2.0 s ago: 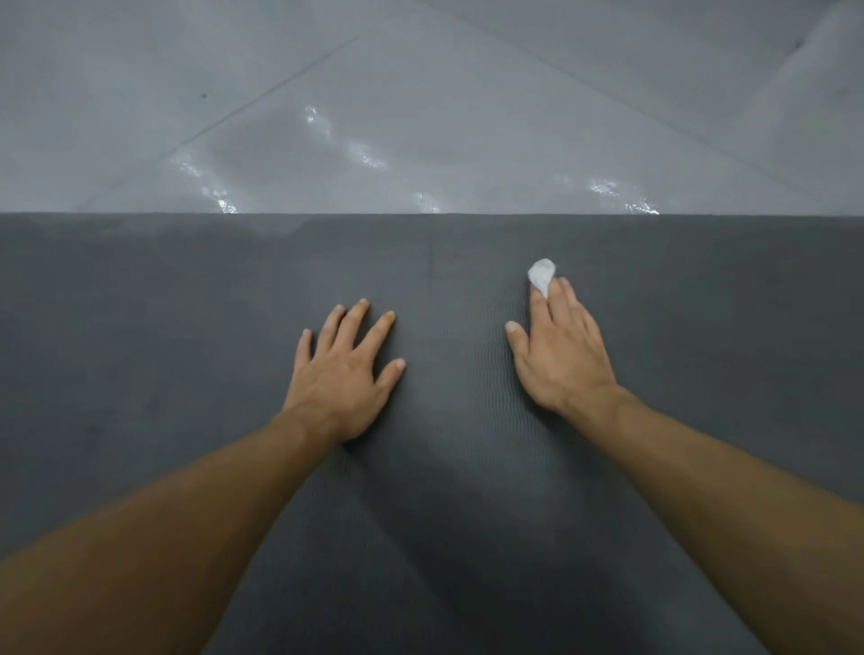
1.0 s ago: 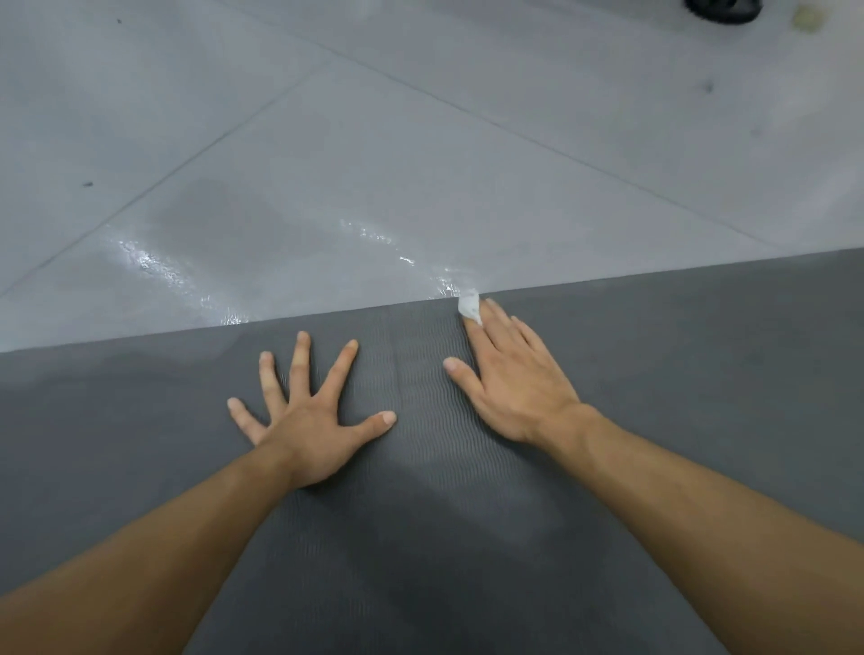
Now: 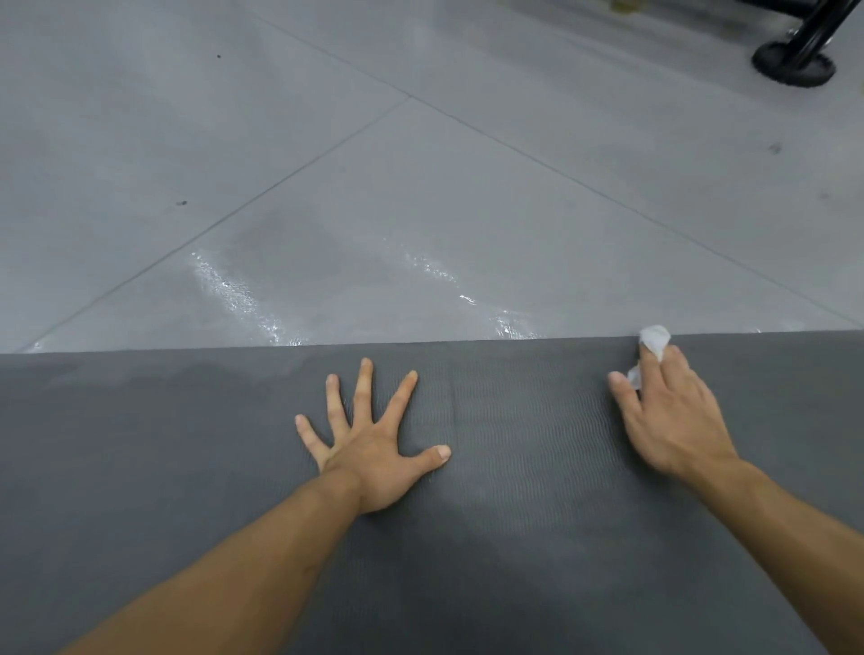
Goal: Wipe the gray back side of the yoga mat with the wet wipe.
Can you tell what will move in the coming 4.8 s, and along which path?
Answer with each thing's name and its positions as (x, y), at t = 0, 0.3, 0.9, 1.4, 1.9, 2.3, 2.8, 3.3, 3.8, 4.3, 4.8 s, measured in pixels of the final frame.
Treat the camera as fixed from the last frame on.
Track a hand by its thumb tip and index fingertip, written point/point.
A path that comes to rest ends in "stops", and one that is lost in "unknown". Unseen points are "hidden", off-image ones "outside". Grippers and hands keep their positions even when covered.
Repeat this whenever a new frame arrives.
white wet wipe: (652, 346) (577, 343) (649, 357) (502, 445) (637, 442) (513, 510) (653, 473) (555, 526) (655, 496) (533, 550) (669, 516)
left hand: (449, 450)/(413, 372) (449, 450)/(412, 372) (449, 449)/(412, 371) (450, 449)/(412, 373) (410, 513)/(392, 443) (385, 564)/(369, 488) (385, 564)/(369, 487) (385, 570)/(371, 496) (386, 574)/(371, 496) stops
right hand: (612, 371)/(646, 350) (543, 377)/(579, 335) (612, 381)/(646, 355) (491, 510)/(502, 434) (593, 487)/(634, 436) (503, 597)/(516, 494) (604, 522)/(650, 462) (526, 608)/(546, 510) (603, 545)/(653, 486) (511, 634)/(525, 527) (614, 572)/(665, 509)

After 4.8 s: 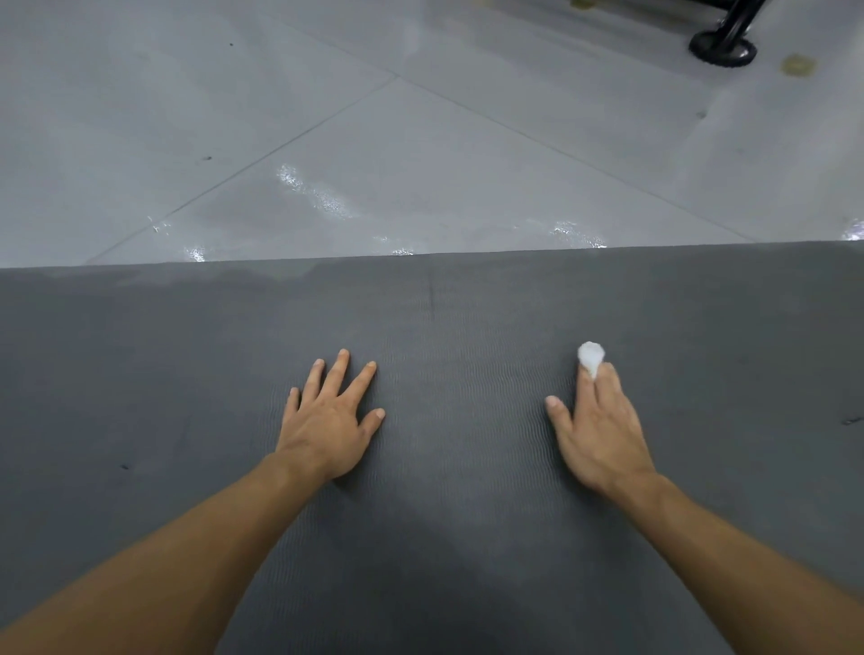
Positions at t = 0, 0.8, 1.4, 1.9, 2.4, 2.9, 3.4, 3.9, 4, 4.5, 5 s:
white wet wipe: (591, 358) (602, 383) (484, 450) (646, 407) (487, 462) (572, 445) (529, 498) (579, 426) (602, 412) (447, 562) (533, 422)
left hand: (382, 404)/(370, 355) (378, 421)/(369, 371) (380, 429)/(368, 375) (380, 436)/(367, 383) (379, 439)/(367, 386) (376, 445)/(366, 389) (371, 451)/(363, 399) stops
right hand: (550, 399)/(591, 359) (571, 420)/(604, 380) (448, 514)/(470, 435) (611, 450)/(641, 410) (452, 541)/(479, 448) (548, 510)/(566, 441) (507, 593)/(526, 497) (554, 494)/(578, 422) (573, 471)/(600, 410) outside/(453, 565) (507, 502)/(529, 422)

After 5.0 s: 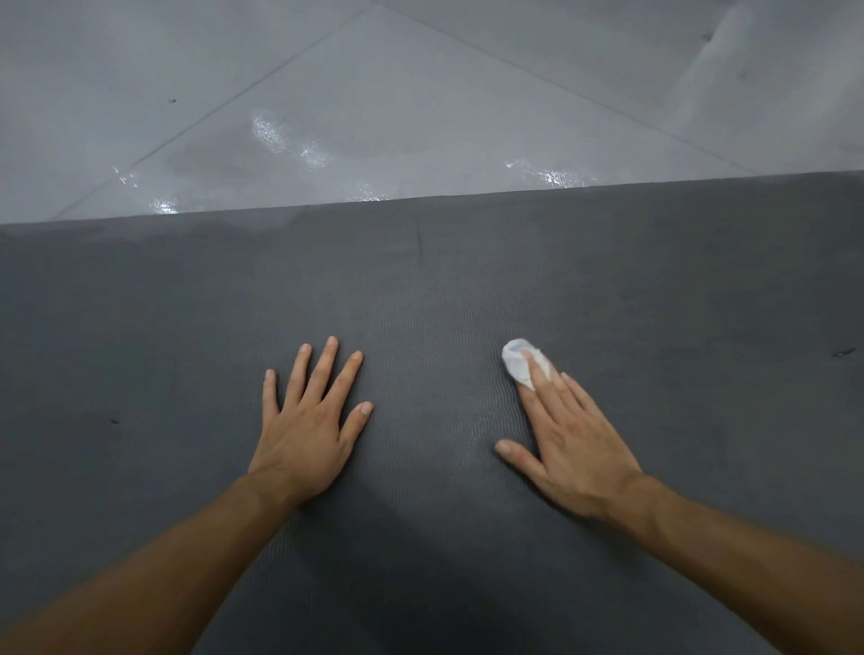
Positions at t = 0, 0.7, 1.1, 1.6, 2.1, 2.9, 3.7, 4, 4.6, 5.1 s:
white wet wipe: (524, 362) (491, 317) (400, 437) (529, 336) (464, 469) (402, 471) (408, 404) (392, 403) (361, 339) (344, 385)
left hand: (363, 401)/(352, 348) (338, 420)/(323, 366) (321, 424)/(300, 370) (321, 425)/(300, 370) (323, 425)/(305, 371) (324, 424)/(306, 371) (302, 442)/(294, 387) (297, 446)/(290, 389) (281, 462)/(272, 404) (269, 486)/(259, 426)
right hand: (498, 440)/(520, 363) (475, 381)/(491, 318) (409, 541)/(402, 436) (514, 403)/(529, 331) (476, 583)/(462, 466) (419, 573)/(405, 469) (412, 506)/(408, 409) (403, 484)/(387, 413) (357, 413)/(364, 334) (365, 454)/(341, 390)

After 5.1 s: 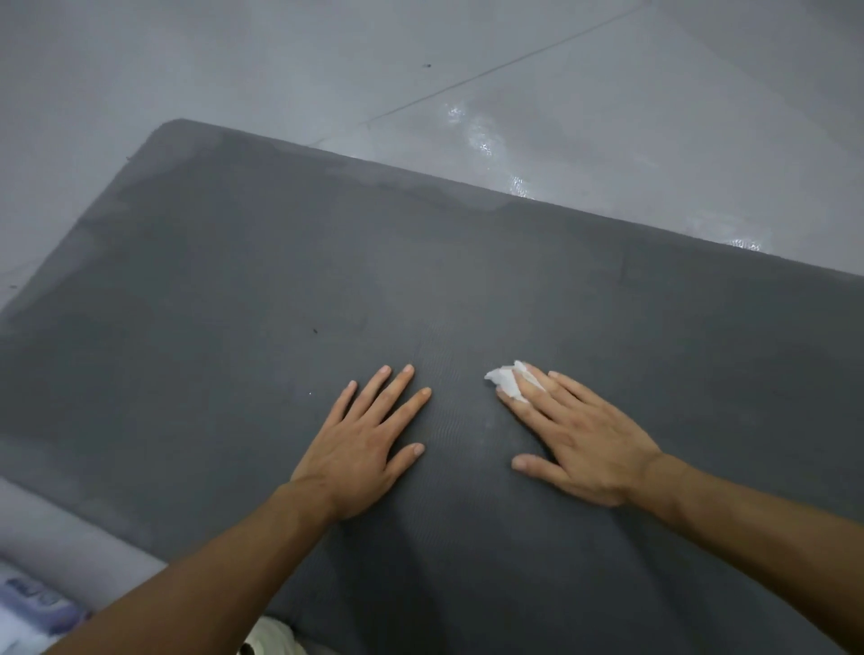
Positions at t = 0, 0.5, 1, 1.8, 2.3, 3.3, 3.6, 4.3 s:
white wet wipe: (512, 381) (464, 357) (468, 277) (421, 331) (329, 351) (379, 491) (449, 406) (494, 494)
left hand: (420, 440)/(424, 384) (382, 461)/(383, 400) (358, 466)/(359, 404) (315, 461)/(311, 401) (283, 456)/(272, 401) (288, 441)/(281, 395) (326, 419)/(314, 374) (436, 390)/(429, 345)
right hand: (513, 453)/(504, 383) (453, 432)/(461, 353) (446, 324)/(465, 274) (421, 392)/(417, 326) (324, 412)/(321, 347) (399, 573)/(379, 489) (451, 475)/(446, 403) (502, 580)/(495, 490)

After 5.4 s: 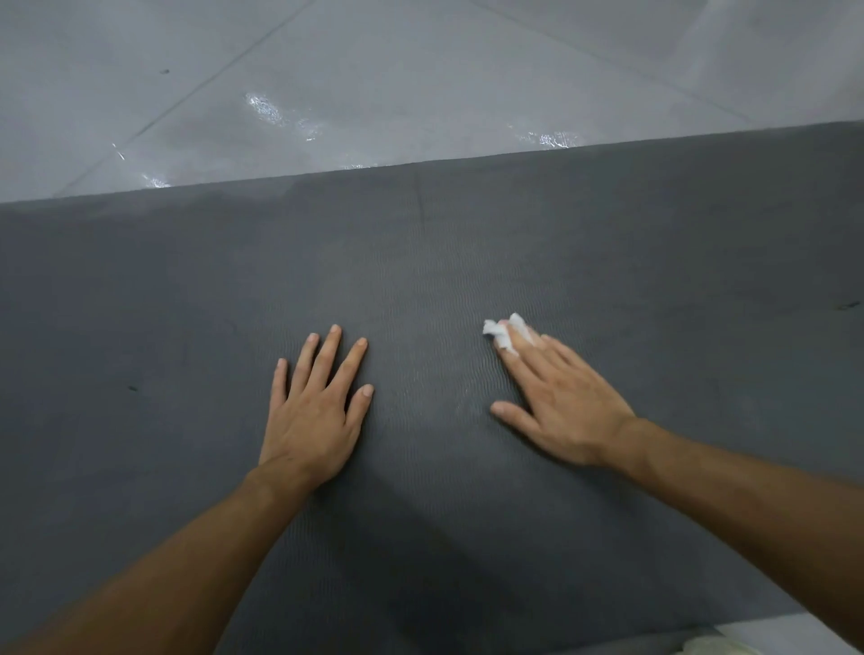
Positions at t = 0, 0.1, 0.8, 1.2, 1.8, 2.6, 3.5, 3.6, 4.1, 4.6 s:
white wet wipe: (506, 332) (531, 304) (445, 417) (541, 291) (466, 390) (458, 412) (477, 440) (485, 433) (612, 316) (564, 401)
left hand: (363, 384)/(355, 336) (362, 384)/(355, 336) (361, 385)/(352, 337) (358, 388)/(348, 338) (364, 389)/(351, 338) (371, 394)/(356, 339) (370, 393)/(358, 341) (371, 394)/(359, 341) (390, 395)/(379, 342) (427, 391)/(421, 342)
right hand: (494, 399)/(503, 331) (513, 362)/(529, 302) (458, 499)/(443, 413) (520, 348)/(538, 290) (478, 463)/(466, 388) (465, 496)/(455, 414) (493, 537)/(475, 441) (507, 518)/(488, 431) (593, 379)/(607, 313) (571, 478)/(563, 398)

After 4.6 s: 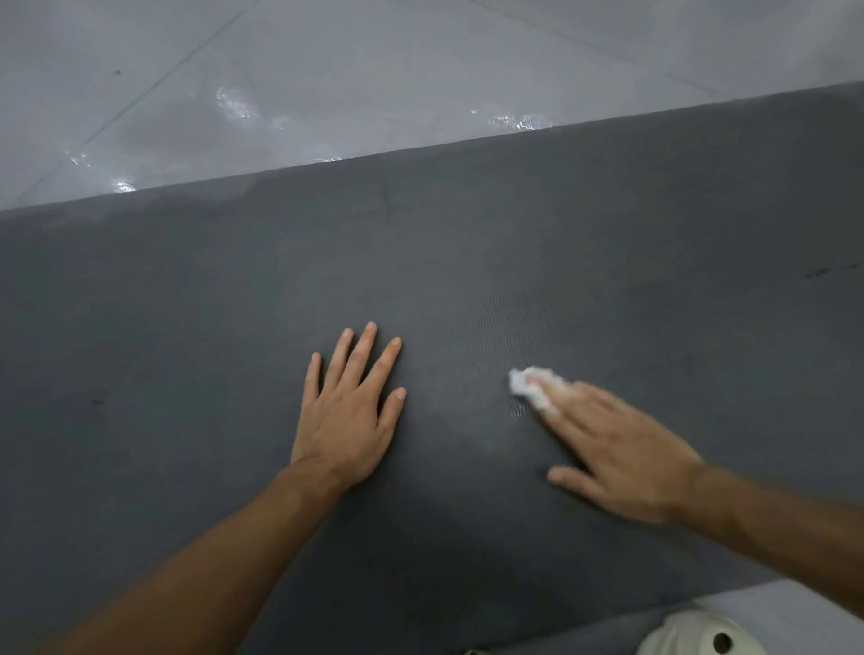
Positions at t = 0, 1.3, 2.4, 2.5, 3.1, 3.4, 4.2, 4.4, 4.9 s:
white wet wipe: (536, 386) (592, 261) (488, 180) (507, 162) (569, 133) (535, 136) (579, 158) stops
left hand: (397, 385)/(391, 336) (407, 376)/(399, 326) (427, 265)/(402, 217) (453, 248)/(427, 200) (529, 252)/(482, 183) (528, 249)/(483, 180) (529, 244)/(481, 177) stops
right hand: (546, 463)/(535, 384) (562, 314)/(590, 263) (462, 215)/(478, 182) (478, 195)/(498, 165) (548, 163)/(573, 138) (530, 175)/(533, 140) (586, 183)/(582, 154) stops

